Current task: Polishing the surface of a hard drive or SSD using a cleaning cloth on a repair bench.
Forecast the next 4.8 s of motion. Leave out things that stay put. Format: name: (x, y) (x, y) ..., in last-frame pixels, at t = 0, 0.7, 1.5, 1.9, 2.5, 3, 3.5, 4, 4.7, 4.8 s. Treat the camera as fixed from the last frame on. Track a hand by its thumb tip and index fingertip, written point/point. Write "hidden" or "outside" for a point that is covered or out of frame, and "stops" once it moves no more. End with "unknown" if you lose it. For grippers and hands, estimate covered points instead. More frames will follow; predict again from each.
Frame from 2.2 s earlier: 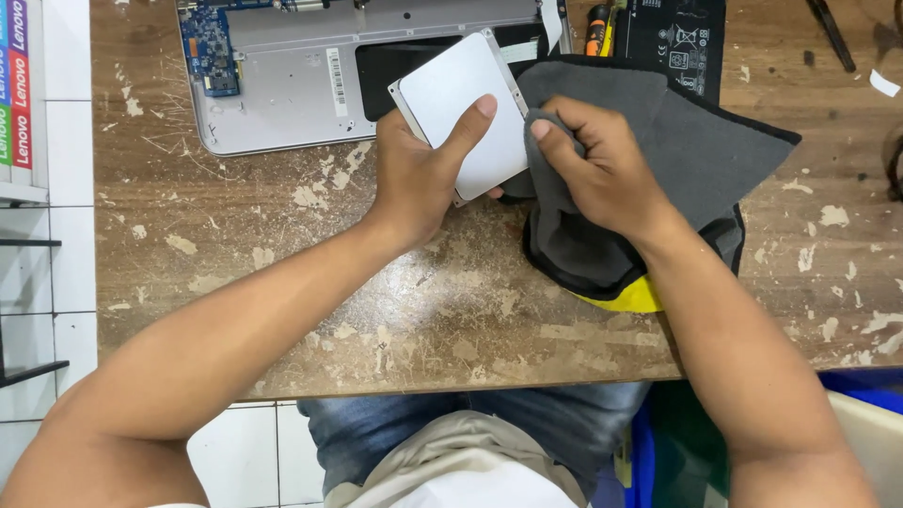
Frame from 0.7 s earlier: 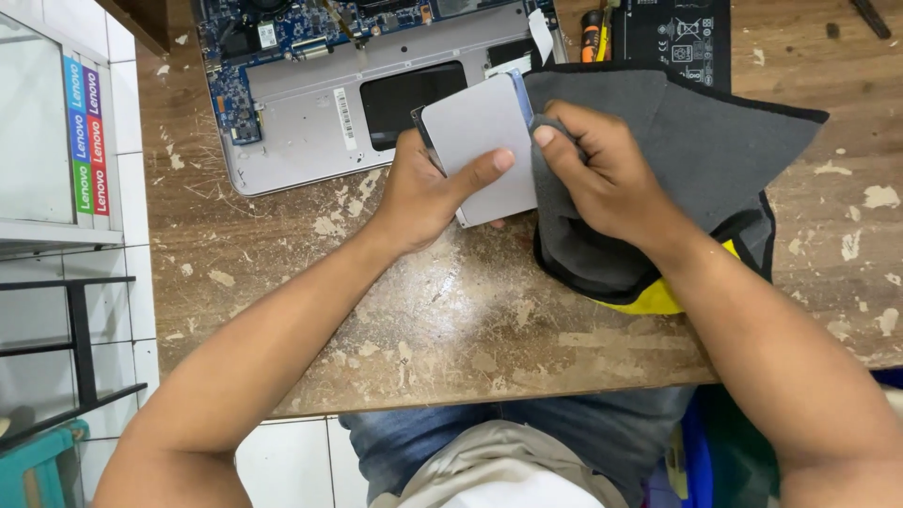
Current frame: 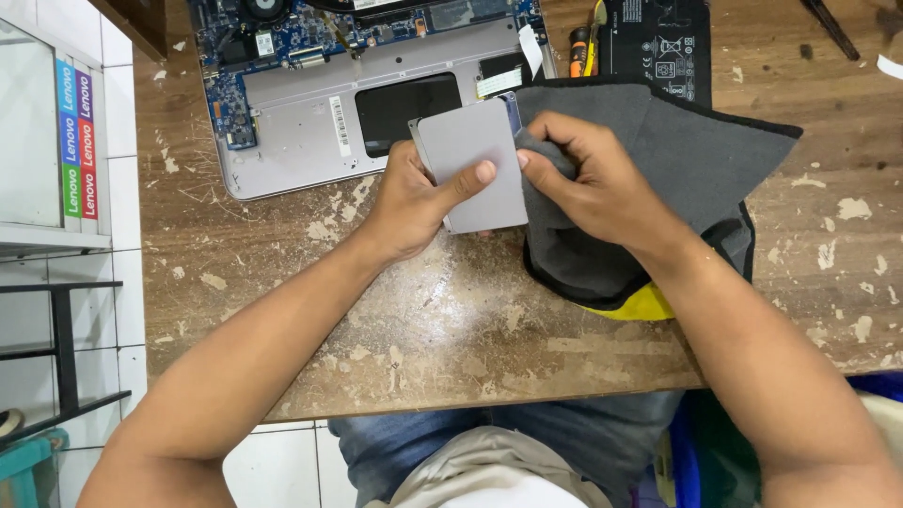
silver rectangular laptop touchpad: (473, 165) (462, 155) (454, 141) (456, 135) (461, 148) (474, 163) (494, 193) (490, 182) (482, 172) (481, 174)
left hand: (496, 157)/(491, 163) (491, 145)/(485, 158) (470, 123)/(472, 139) (460, 136)/(468, 112) (484, 145)/(481, 155) (499, 170)/(493, 163) (519, 202)/(514, 184) (510, 192)/(511, 176) (496, 181)/(503, 155) (496, 181)/(503, 155)
right hand: (520, 152)/(523, 174) (523, 175)/(521, 182) (523, 155)/(547, 185) (575, 110)/(595, 147) (526, 144)/(530, 169) (521, 140)/(531, 162) (539, 131)/(547, 158) (567, 115)/(561, 143) (545, 135)/(541, 125) (544, 139)/(534, 114)

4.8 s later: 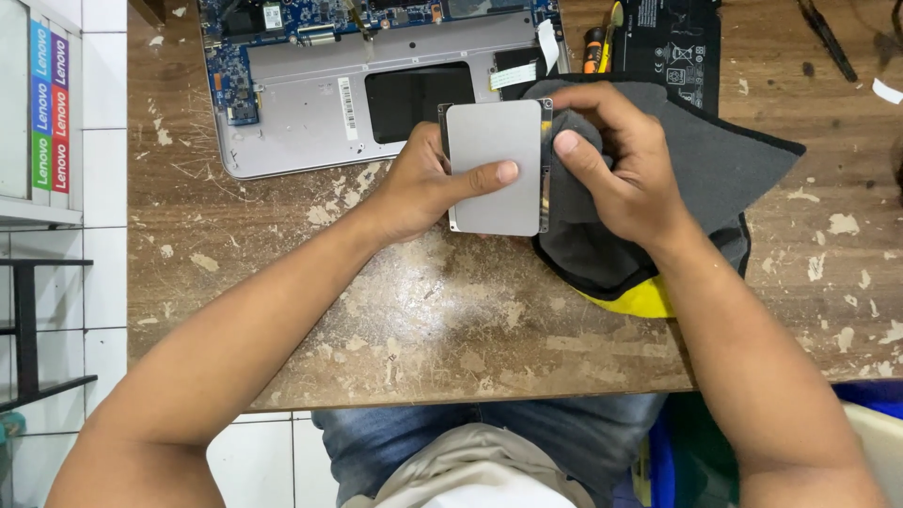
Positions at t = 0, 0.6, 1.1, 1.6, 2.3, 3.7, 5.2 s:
silver rectangular laptop touchpad: (495, 167) (488, 153) (490, 156) (490, 155) (489, 156) (490, 138) (494, 150)
left hand: (512, 175)/(517, 150) (507, 144)/(498, 146) (510, 139)/(504, 141) (509, 140)/(502, 141) (508, 147)/(501, 144) (477, 126)/(480, 106) (471, 125)/(498, 107)
right hand: (562, 135)/(552, 110) (533, 174)/(536, 169) (531, 171)/(541, 179) (532, 173)/(544, 182) (531, 173)/(539, 176) (608, 159)/(605, 141) (549, 132)/(535, 128)

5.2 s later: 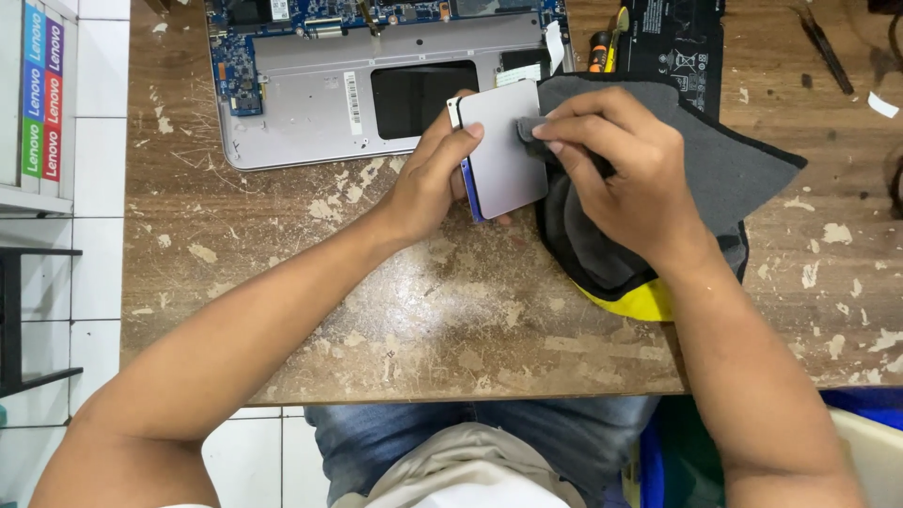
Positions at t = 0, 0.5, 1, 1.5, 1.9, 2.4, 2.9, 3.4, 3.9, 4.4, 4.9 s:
silver rectangular laptop touchpad: (501, 150) (510, 153) (523, 165) (530, 179) stops
left hand: (479, 123)/(506, 107) (479, 129)/(516, 107) (510, 175)/(519, 115) (519, 224)/(541, 106) (521, 249)/(545, 122) (525, 246)/(547, 128) (527, 241)/(547, 126) stops
right hand: (557, 133)/(543, 129) (575, 124)/(555, 131) (547, 137)/(562, 139) (558, 134)/(569, 126) (550, 147)/(559, 142) (557, 142)/(560, 139) (550, 156)/(553, 157) (541, 183)/(545, 186) (548, 163)/(551, 164) (558, 137)/(560, 135) (556, 142)/(558, 140)

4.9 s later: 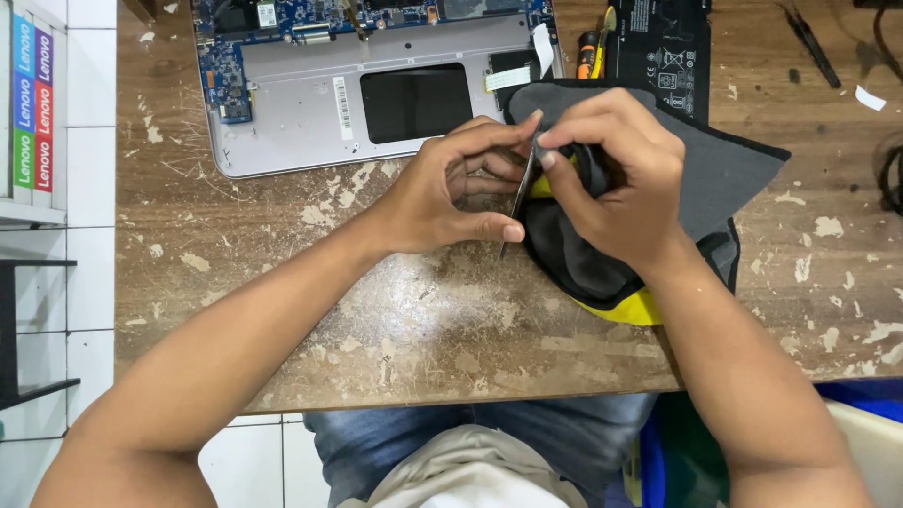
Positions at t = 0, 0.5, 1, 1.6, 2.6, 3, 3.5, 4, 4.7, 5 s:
silver rectangular laptop touchpad: (522, 186) (526, 185) (517, 182) (476, 174) (475, 159) (473, 154) (498, 175) stops
left hand: (520, 234)/(537, 121) (521, 243)/(537, 127) (518, 224)/(536, 121) (450, 157)/(518, 156) (446, 115)/(524, 134) (436, 101)/(521, 113) (493, 178)/(533, 121) (507, 201)/(525, 114) (500, 186)/(531, 128) (503, 188)/(530, 128)
right hand: (545, 142)/(547, 140) (556, 122)/(553, 120) (554, 125)/(556, 122) (544, 137)/(548, 123) (533, 144)/(560, 121) (568, 122)/(578, 117) (538, 141)/(546, 125) (531, 150)/(530, 145) (545, 139)/(536, 140) (535, 152)/(533, 145)

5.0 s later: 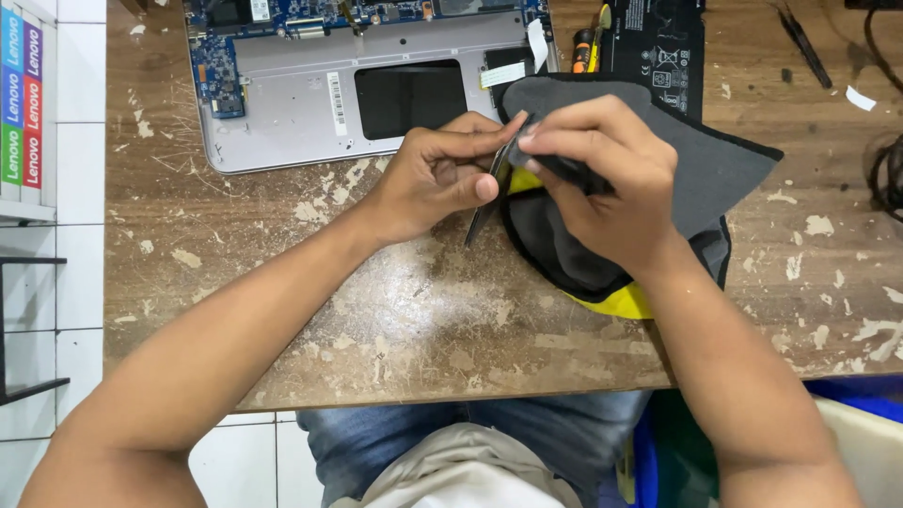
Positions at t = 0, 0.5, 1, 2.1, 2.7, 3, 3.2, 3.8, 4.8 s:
silver rectangular laptop touchpad: (497, 175) (499, 182) (500, 173) (495, 194) (501, 173) (505, 184) (501, 183) (497, 172) (502, 182)
left hand: (497, 186)/(524, 127) (499, 198)/(526, 131) (494, 196)/(522, 125) (492, 221)/(527, 147) (496, 209)/(518, 106) (500, 231)/(527, 119) (497, 230)/(525, 116) (491, 207)/(516, 105) (495, 215)/(525, 112)
right hand: (529, 151)/(527, 144) (520, 171)/(520, 161) (497, 194)/(502, 184) (534, 144)/(545, 138) (504, 208)/(505, 197) (518, 169)/(528, 158) (515, 182)/(524, 164) (512, 164)/(523, 148) (526, 144)/(539, 131)

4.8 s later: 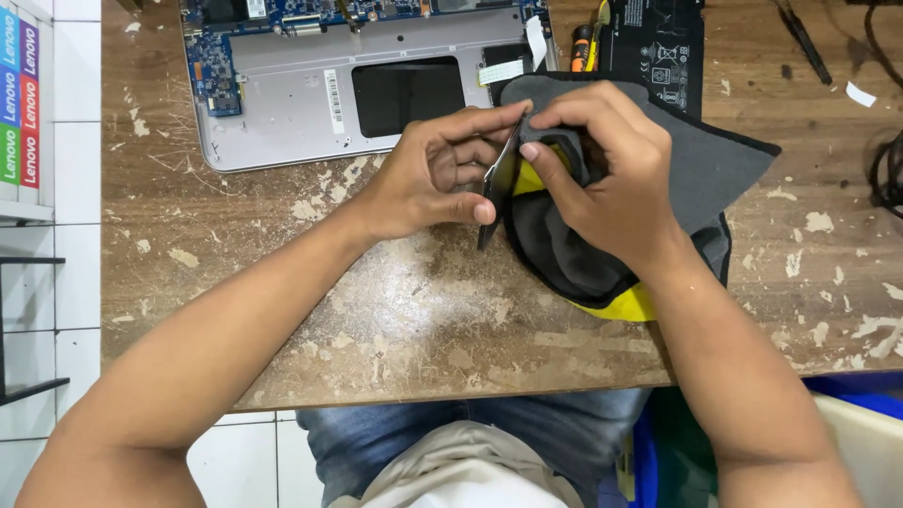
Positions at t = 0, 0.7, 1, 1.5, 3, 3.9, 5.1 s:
left hand: (494, 212)/(524, 108) (498, 223)/(522, 110) (500, 227)/(521, 110) (497, 214)/(516, 104) (495, 207)/(517, 105) (488, 188)/(515, 108) (484, 188)/(521, 115)
right hand: (525, 140)/(538, 127) (512, 163)/(522, 147) (510, 170)/(522, 148) (509, 158)/(520, 142) (514, 144)/(524, 132) (499, 175)/(506, 161) (508, 162)/(515, 151)

